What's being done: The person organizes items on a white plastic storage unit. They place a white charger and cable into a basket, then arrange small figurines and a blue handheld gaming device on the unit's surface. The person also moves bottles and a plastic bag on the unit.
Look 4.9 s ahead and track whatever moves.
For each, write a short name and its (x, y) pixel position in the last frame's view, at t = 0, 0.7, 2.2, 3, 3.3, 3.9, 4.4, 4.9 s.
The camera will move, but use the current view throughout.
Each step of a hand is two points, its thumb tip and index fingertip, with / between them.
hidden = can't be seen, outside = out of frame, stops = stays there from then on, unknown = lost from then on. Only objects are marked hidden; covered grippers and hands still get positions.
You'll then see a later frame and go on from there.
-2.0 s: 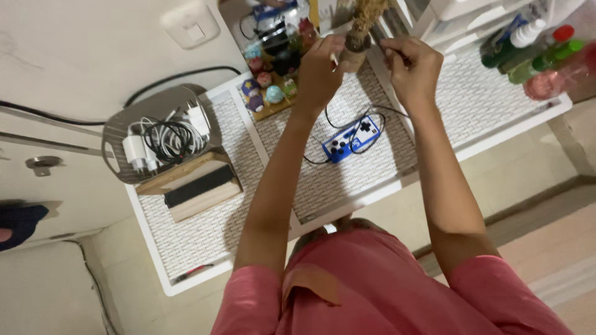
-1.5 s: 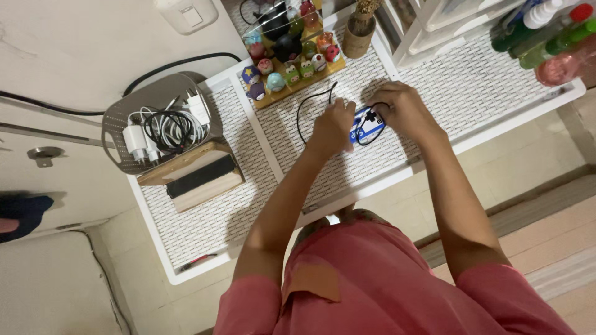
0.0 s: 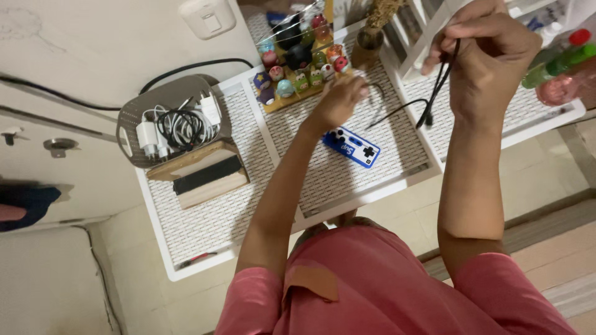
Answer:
blue and white game controller with black cord: (351, 146) (355, 147) (358, 153) (360, 153) (361, 150) (374, 98) (354, 108) (344, 114)
left hand: (366, 92)/(366, 90) (344, 72)/(362, 67) (334, 74)/(357, 70) (339, 68)/(338, 74) (329, 63)/(328, 70) (325, 70)/(340, 77) (336, 67)/(368, 61) (321, 74)/(360, 70)
right hand: (462, 27)/(455, 33) (379, 70)/(369, 76) (368, 68)/(358, 75) (357, 147)/(358, 117) (363, 166)/(357, 139) (381, 105)/(372, 90) (353, 121)/(359, 92) (336, 124)/(338, 91)

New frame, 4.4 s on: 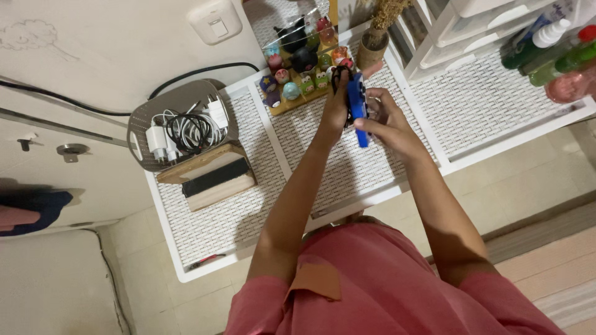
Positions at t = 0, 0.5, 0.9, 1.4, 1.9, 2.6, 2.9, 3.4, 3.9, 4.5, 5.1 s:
blue and white game controller with black cord: (359, 110) (348, 117) (327, 101) (231, 119) (136, 125) (136, 122) (140, 123) (134, 127) (129, 126) (106, 125) (106, 125)
left hand: (342, 71)/(373, 64) (327, 77)/(365, 73) (319, 90)/(320, 72) (231, 109)/(225, 93) (160, 138)/(145, 120) (152, 115)/(148, 107) (154, 118)/(148, 108) (150, 115)/(149, 108) (151, 113)/(153, 109) (188, 88)/(139, 68) (314, 103)/(290, 72)
right hand: (358, 123)/(364, 95) (342, 126)/(344, 94) (328, 103)/(326, 85) (249, 114)/(245, 90) (176, 110)/(157, 101) (178, 113)/(157, 101) (192, 103)/(179, 94) (190, 102)/(177, 98) (185, 105)/(169, 103) (195, 89)/(185, 48) (319, 99)/(336, 54)

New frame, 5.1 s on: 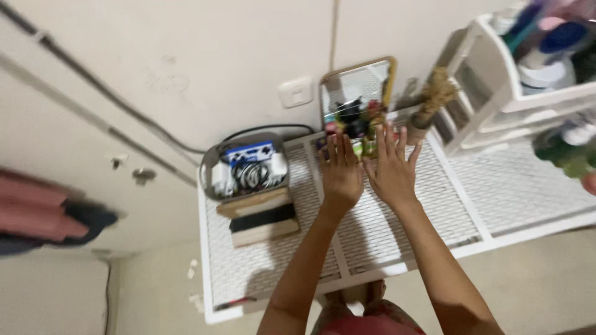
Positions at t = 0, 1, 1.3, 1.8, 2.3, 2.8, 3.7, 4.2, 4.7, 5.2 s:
left hand: (358, 162)/(343, 136) outside outside outside unknown
right hand: (362, 160)/(381, 126) outside outside outside unknown

